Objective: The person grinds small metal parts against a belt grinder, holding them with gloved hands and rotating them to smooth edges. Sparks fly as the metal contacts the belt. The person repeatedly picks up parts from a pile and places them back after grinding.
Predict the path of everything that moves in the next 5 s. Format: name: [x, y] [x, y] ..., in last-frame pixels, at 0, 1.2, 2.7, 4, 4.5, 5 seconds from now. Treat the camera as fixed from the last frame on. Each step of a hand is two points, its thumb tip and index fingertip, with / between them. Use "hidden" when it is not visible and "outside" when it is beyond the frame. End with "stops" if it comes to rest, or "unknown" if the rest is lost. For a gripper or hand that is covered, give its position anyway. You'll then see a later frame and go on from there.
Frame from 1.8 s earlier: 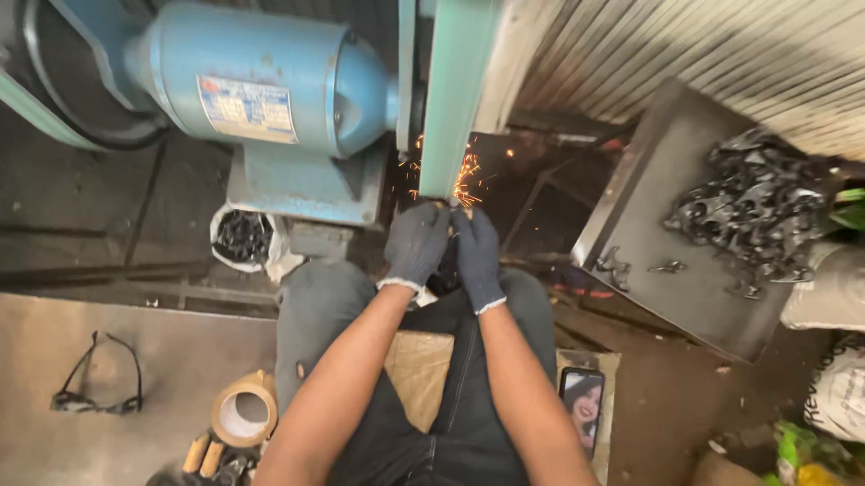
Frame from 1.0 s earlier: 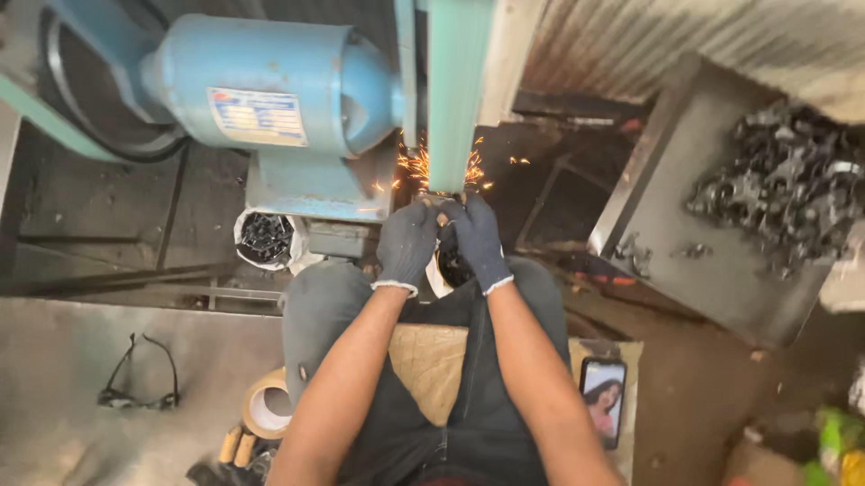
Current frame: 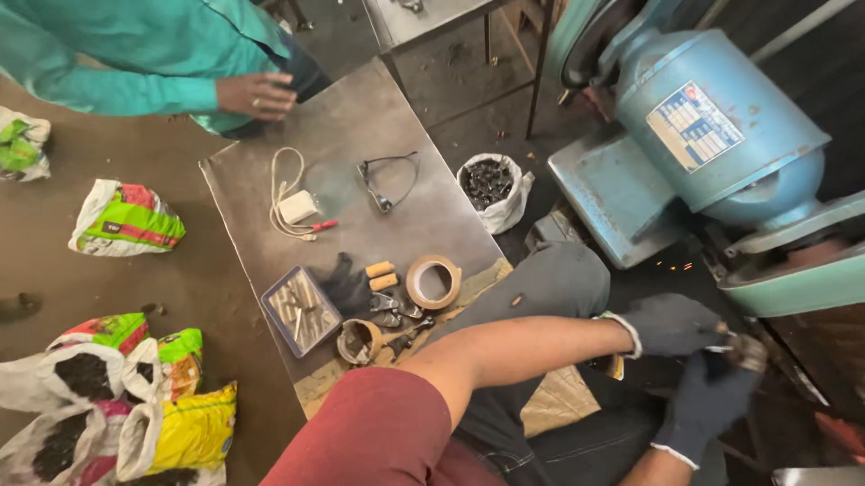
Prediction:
small dark metal part: [722, 346] [711, 330] [704, 336] hidden hidden hidden
small dark metal part: outside outside outside outside [683, 371] [699, 304]
left hand: [740, 339]/[728, 332] [699, 323]/[688, 327] [699, 326]/[686, 326] [681, 402]/[673, 382] [663, 366]/[678, 350] [675, 294]/[655, 292]
right hand: [705, 348]/[736, 340] [696, 335]/[705, 310] [687, 342]/[708, 325] outside [669, 366]/[675, 368] [691, 310]/[683, 307]

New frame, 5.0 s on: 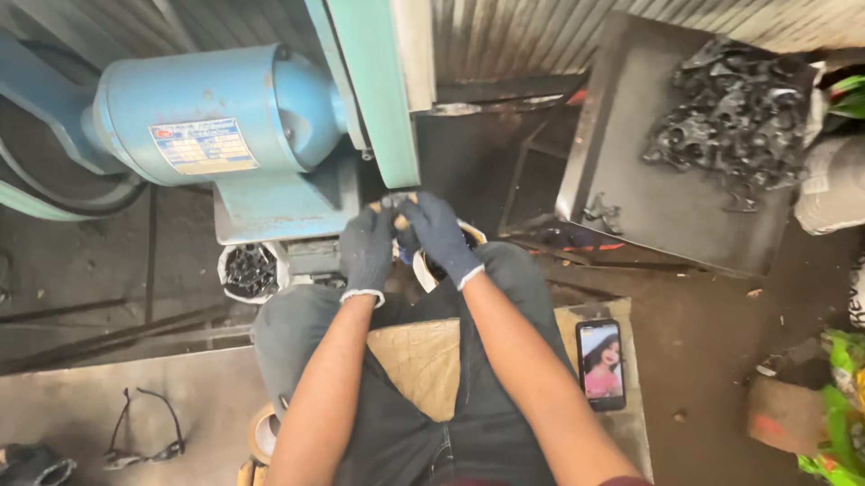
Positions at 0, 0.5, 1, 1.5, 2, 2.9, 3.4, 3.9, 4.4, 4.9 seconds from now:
small dark metal part: [396, 204] [420, 197] [405, 199] [442, 218] [408, 196] [419, 219] [401, 204] [403, 203] [417, 193] [434, 200]
left hand: [387, 209]/[383, 217] [426, 200]/[425, 204] [399, 207]/[397, 210] [438, 217]/[421, 225] [404, 204]/[405, 204] [413, 225]/[408, 213] [396, 210]/[393, 207] [401, 212]/[398, 222] [417, 203]/[414, 211] [427, 199]/[426, 209]
right hand: [404, 205]/[402, 206] [444, 197]/[439, 190] [422, 205]/[415, 202] [453, 213]/[452, 199] [424, 202]/[423, 204] [429, 211]/[422, 213] [416, 213]/[412, 214] [418, 209]/[414, 211] [436, 194]/[434, 198] [447, 200]/[447, 192]

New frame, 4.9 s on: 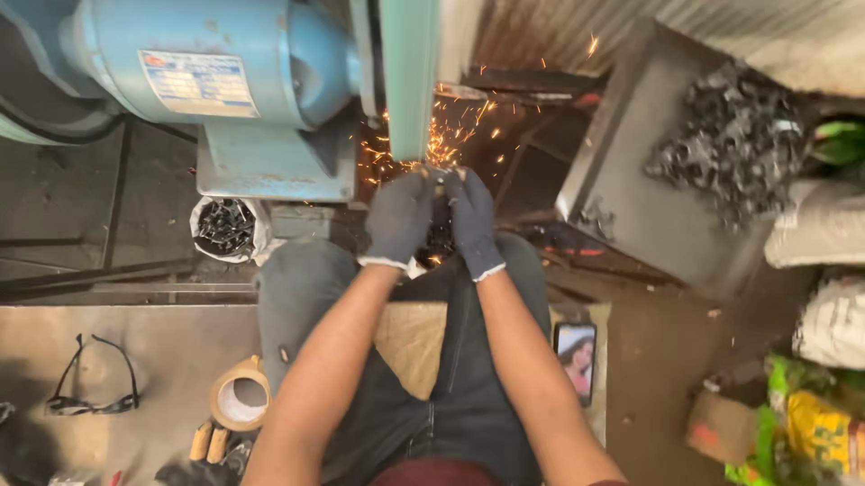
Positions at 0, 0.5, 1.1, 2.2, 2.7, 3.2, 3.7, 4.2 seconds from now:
small dark metal part: [438, 178] [421, 215] [410, 177] [412, 171] [410, 182] [408, 193] [422, 194] [427, 204]
left hand: [428, 177]/[425, 187] [416, 210]/[420, 215] [415, 189]/[408, 175] [408, 180]/[405, 189] unknown
right hand: [448, 181]/[448, 173] [417, 233]/[415, 192] [404, 180]/[400, 181] [407, 184]/[403, 169] [392, 216]/[400, 173] [400, 206]/[395, 184] [415, 210]/[412, 180] [437, 192]/[442, 169]

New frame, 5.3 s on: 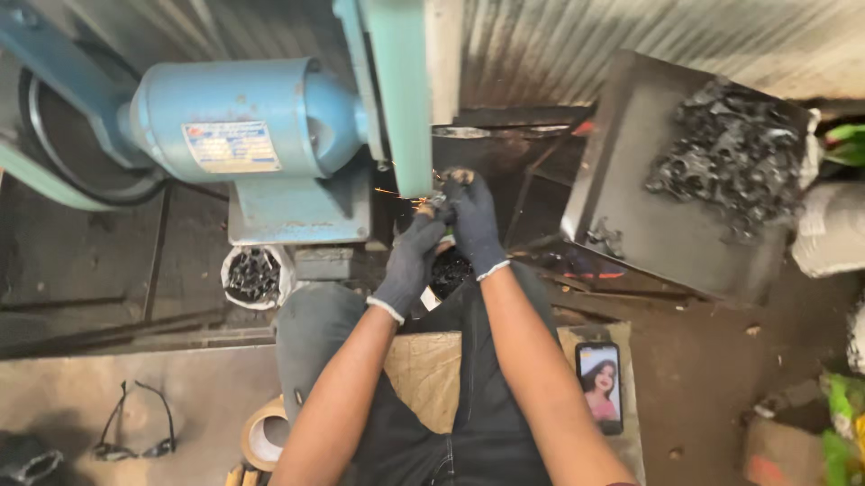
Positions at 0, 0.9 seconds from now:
left hand: [438, 225]/[446, 207] [459, 314]/[452, 309]
right hand: [448, 181]/[445, 172] [617, 394]/[636, 373]

